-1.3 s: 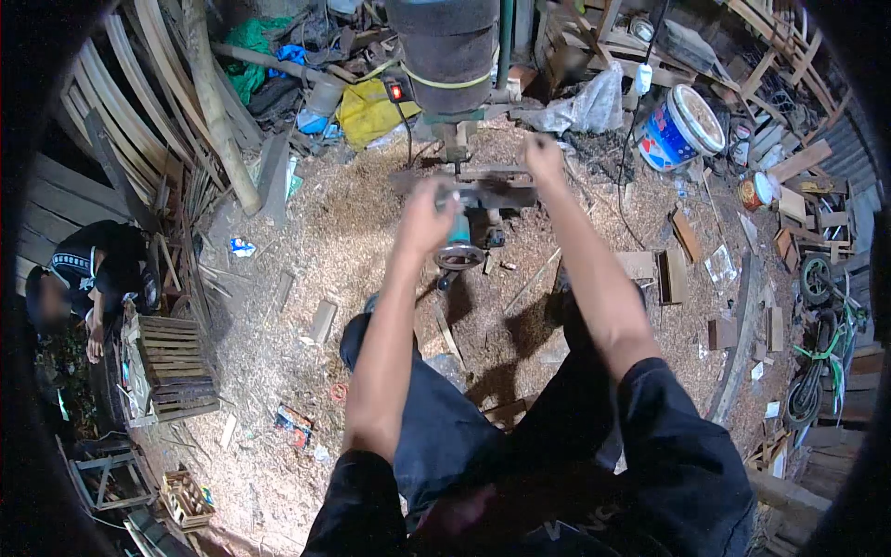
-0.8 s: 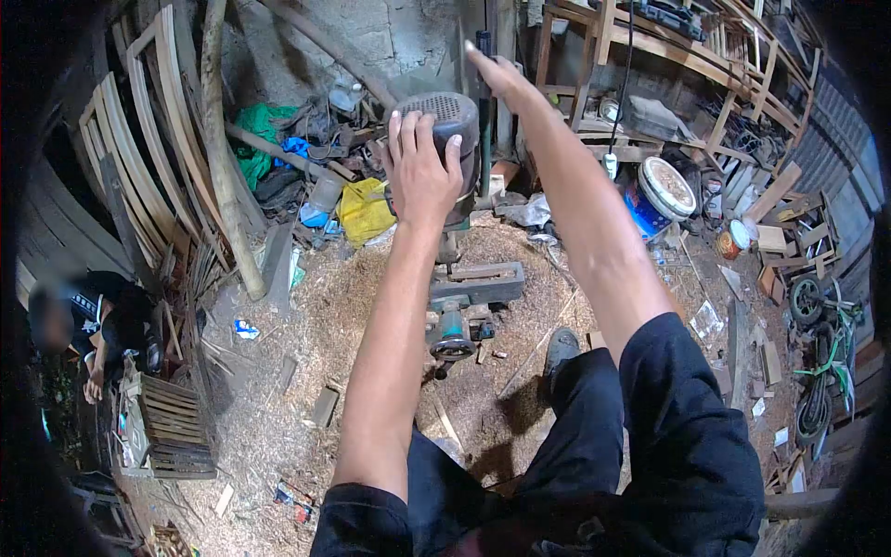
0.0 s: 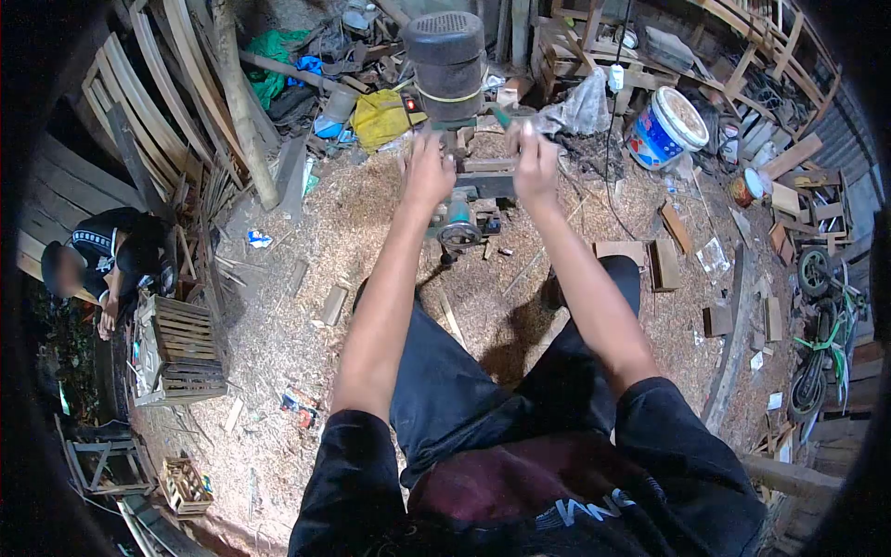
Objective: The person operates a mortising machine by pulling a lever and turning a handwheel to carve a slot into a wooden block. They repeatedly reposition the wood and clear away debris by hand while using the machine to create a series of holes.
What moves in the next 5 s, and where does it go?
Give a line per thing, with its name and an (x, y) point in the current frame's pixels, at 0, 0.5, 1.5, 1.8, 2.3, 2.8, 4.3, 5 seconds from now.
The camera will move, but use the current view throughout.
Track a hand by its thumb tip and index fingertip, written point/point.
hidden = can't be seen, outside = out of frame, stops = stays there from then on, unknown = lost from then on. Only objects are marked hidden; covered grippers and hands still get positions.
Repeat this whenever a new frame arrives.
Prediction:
green machine lever with black grip: (507, 123) (500, 154) (493, 53) (487, 44) (487, 44) (487, 44) (499, 34) (503, 75)
left hand: (446, 158)/(438, 132) (452, 220)/(448, 204) (451, 242)/(441, 232) (436, 238)/(418, 236) (475, 264)/(475, 260) (458, 247)/(451, 242) (457, 49)/(439, 15) (453, 124)/(448, 111)
right hand: (529, 126)/(514, 151) (505, 202)/(506, 187) (500, 54)/(504, 51) (502, 207)/(507, 206) (494, 228)/(496, 220) (493, 229)/(499, 224) outside (504, 39)/(510, 61)

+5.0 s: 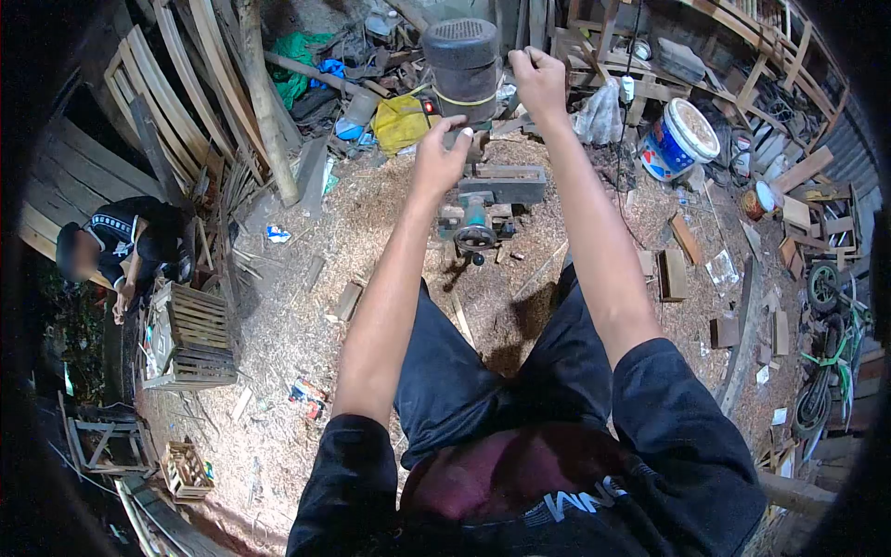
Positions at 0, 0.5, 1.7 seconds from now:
green machine lever with black grip: (514, 86) (514, 112) (513, 122)
left hand: (468, 130)/(464, 117) (465, 165)/(466, 156) (482, 228)/(476, 223)
right hand: (515, 53)/(521, 73) (519, 110)/(523, 130) (506, 136)/(520, 141)

